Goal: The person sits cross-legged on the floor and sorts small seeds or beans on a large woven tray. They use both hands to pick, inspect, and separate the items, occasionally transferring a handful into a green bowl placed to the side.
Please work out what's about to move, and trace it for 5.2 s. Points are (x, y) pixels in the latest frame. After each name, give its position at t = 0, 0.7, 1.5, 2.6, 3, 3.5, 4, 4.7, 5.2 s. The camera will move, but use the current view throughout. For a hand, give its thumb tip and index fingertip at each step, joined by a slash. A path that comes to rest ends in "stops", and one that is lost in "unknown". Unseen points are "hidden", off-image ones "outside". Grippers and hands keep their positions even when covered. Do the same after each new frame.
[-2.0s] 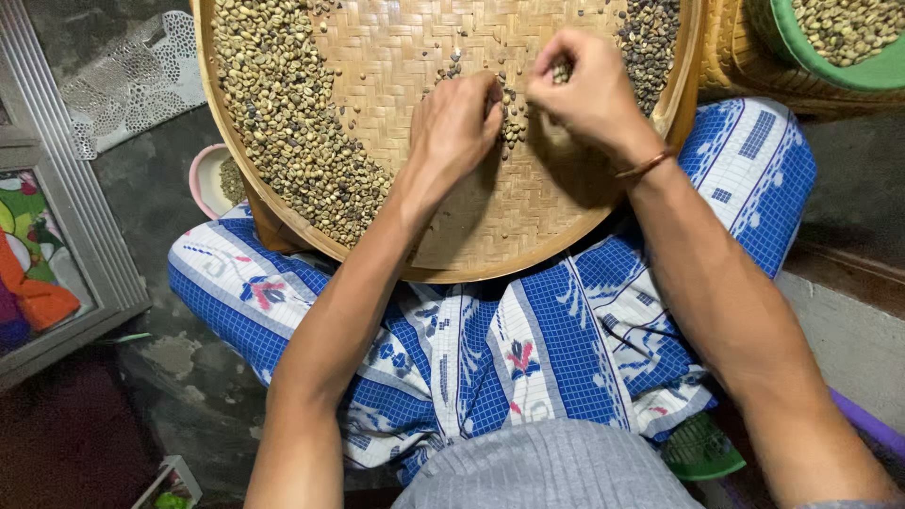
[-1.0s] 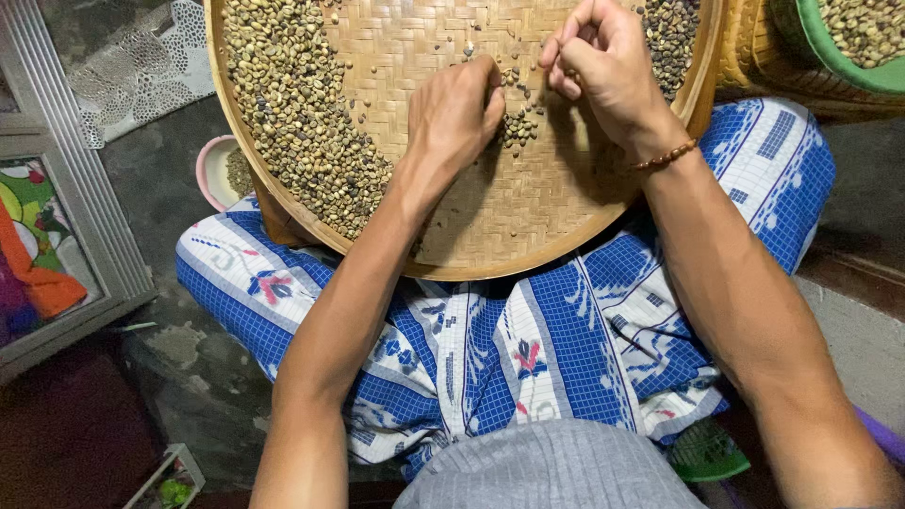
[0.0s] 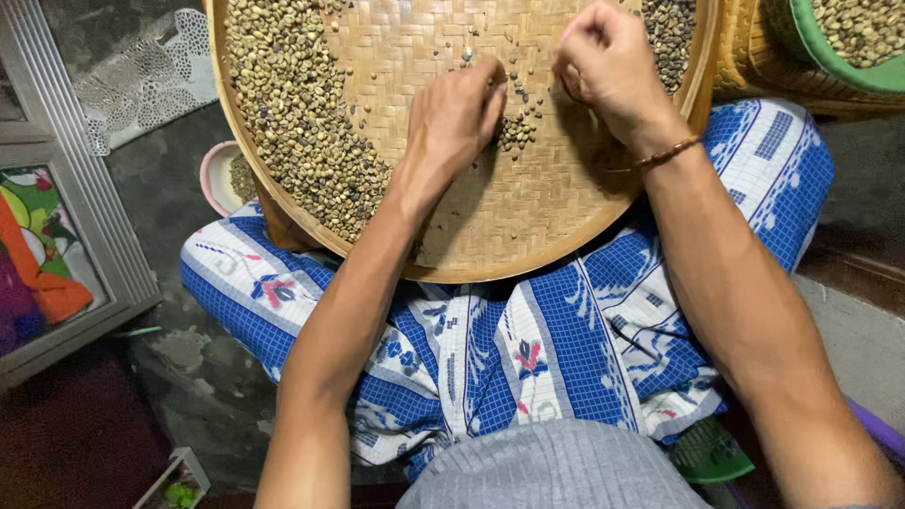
handful of pale coffee beans: hidden (584, 68) (582, 62) hidden hidden hidden (597, 93) hidden hidden
left hand: (491, 85)/(491, 85) (478, 81)/(483, 86) (475, 76)/(474, 65) (479, 94)/(477, 91) (504, 104)/(503, 109) (476, 69)/(470, 75) (504, 125)/(512, 125) (480, 74)/(481, 88) (491, 115)/(493, 115)
right hand: (563, 47)/(566, 46) (572, 36)/(573, 41) (573, 32)/(573, 43) (550, 120)/(547, 115) (547, 118)/(551, 115) (547, 119)/(546, 114) (575, 68)/(575, 68) (542, 129)/(543, 128) (563, 70)/(570, 69)

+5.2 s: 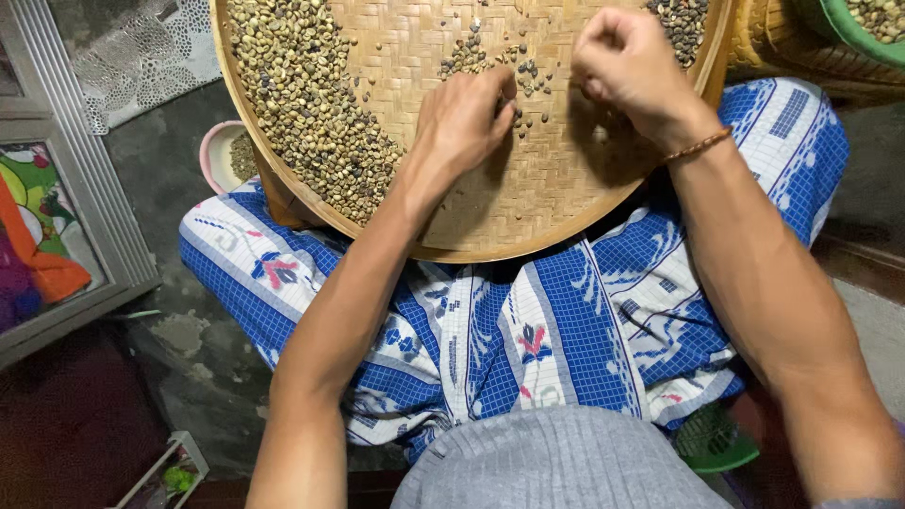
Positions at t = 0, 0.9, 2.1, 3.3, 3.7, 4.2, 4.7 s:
left hand: (498, 103)/(499, 104) (476, 46)/(480, 45) outside (466, 119)/(462, 114) (466, 122)/(459, 118) (465, 97)/(454, 98) (468, 109)/(469, 104)
right hand: (572, 56)/(579, 54) (535, 94)/(537, 90) unknown

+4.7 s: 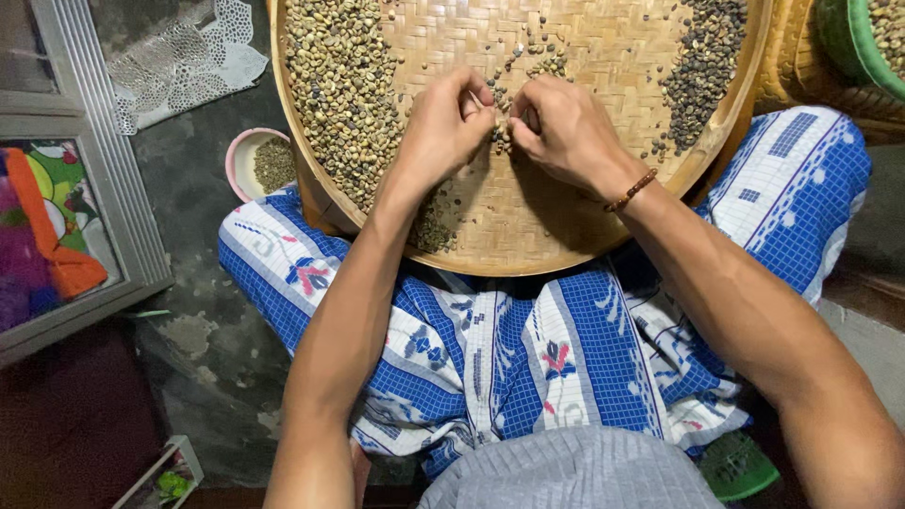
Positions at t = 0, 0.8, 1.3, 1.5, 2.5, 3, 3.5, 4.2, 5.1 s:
left hand: (482, 111)/(483, 107) (463, 80)/(458, 88) (473, 103)/(472, 100) (483, 101)/(476, 104) (470, 72)/(465, 69) (474, 76)/(469, 73) (461, 57)/(460, 69) (483, 83)/(481, 84) (493, 92)/(485, 97)
right hand: (519, 120)/(529, 113) (527, 118)/(537, 114) (527, 82)/(528, 79) (514, 85)/(513, 79) (513, 96)/(521, 91) (541, 55)/(539, 51) (537, 58)/(544, 53) (516, 81)/(523, 68) (536, 109)/(536, 98)

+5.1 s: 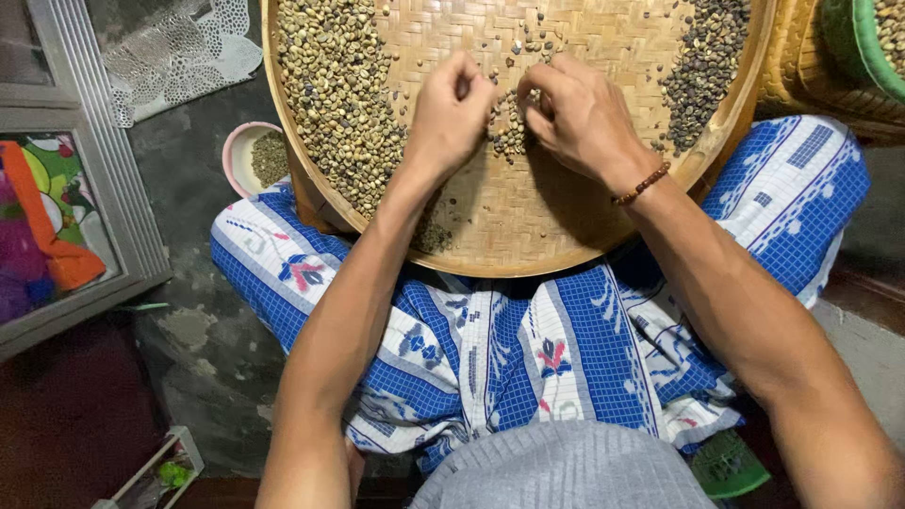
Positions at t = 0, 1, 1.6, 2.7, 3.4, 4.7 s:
left hand: (489, 87)/(482, 91) (504, 101)/(503, 106) (491, 105)/(489, 104) (500, 99)/(493, 104) (484, 131)/(487, 124) (484, 121)/(486, 117)
right hand: (533, 103)/(533, 92) (537, 106)/(546, 102) (550, 101)/(551, 100) (530, 126)/(539, 112) (534, 102)/(541, 97) (509, 130)/(520, 115)

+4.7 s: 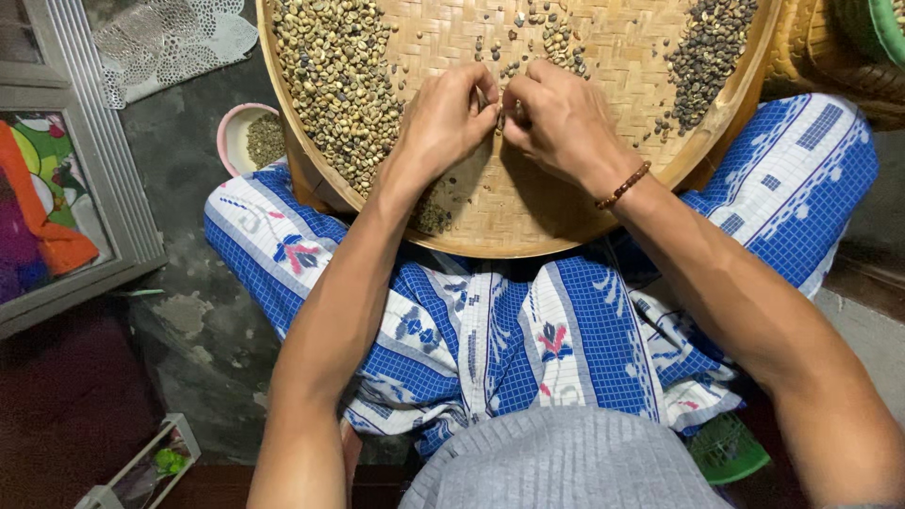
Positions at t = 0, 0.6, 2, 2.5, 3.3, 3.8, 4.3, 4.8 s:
left hand: (484, 108)/(487, 104) (500, 111)/(495, 109) (491, 85)/(488, 86) (503, 111)/(499, 117) (501, 119)/(506, 112) (515, 121)/(516, 115) (504, 87)/(498, 85) (515, 133)/(514, 137)
right hand: (510, 117)/(522, 102) (542, 89)/(541, 86) (541, 92)/(547, 90) (563, 95)/(560, 90) (552, 102)/(555, 98) (567, 81)/(570, 79) (549, 115)/(554, 113) (587, 70)/(588, 67)

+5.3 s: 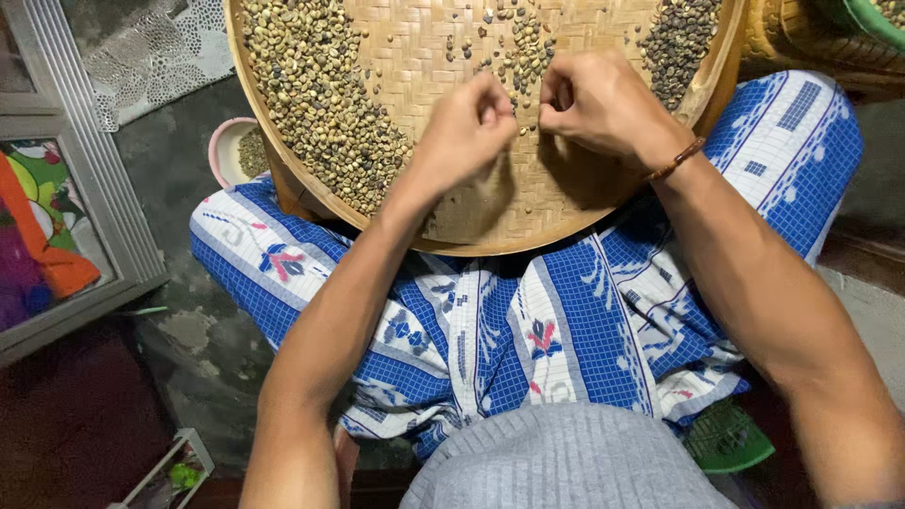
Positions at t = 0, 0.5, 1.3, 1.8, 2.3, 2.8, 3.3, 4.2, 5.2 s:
left hand: (498, 120)/(497, 119) (513, 119)/(509, 122) (520, 106)/(513, 115) (466, 63)/(472, 70) (500, 103)/(495, 99) (494, 101)/(487, 106) (478, 74)/(472, 78) (497, 100)/(496, 99) (499, 85)/(500, 79)
right hand: (555, 106)/(557, 101) (560, 99)/(561, 91) (540, 103)/(546, 91) (544, 91)/(544, 83) (527, 100)/(527, 89) (540, 89)/(544, 81) (560, 71)/(561, 65) (558, 62)/(561, 60) (530, 93)/(536, 79)

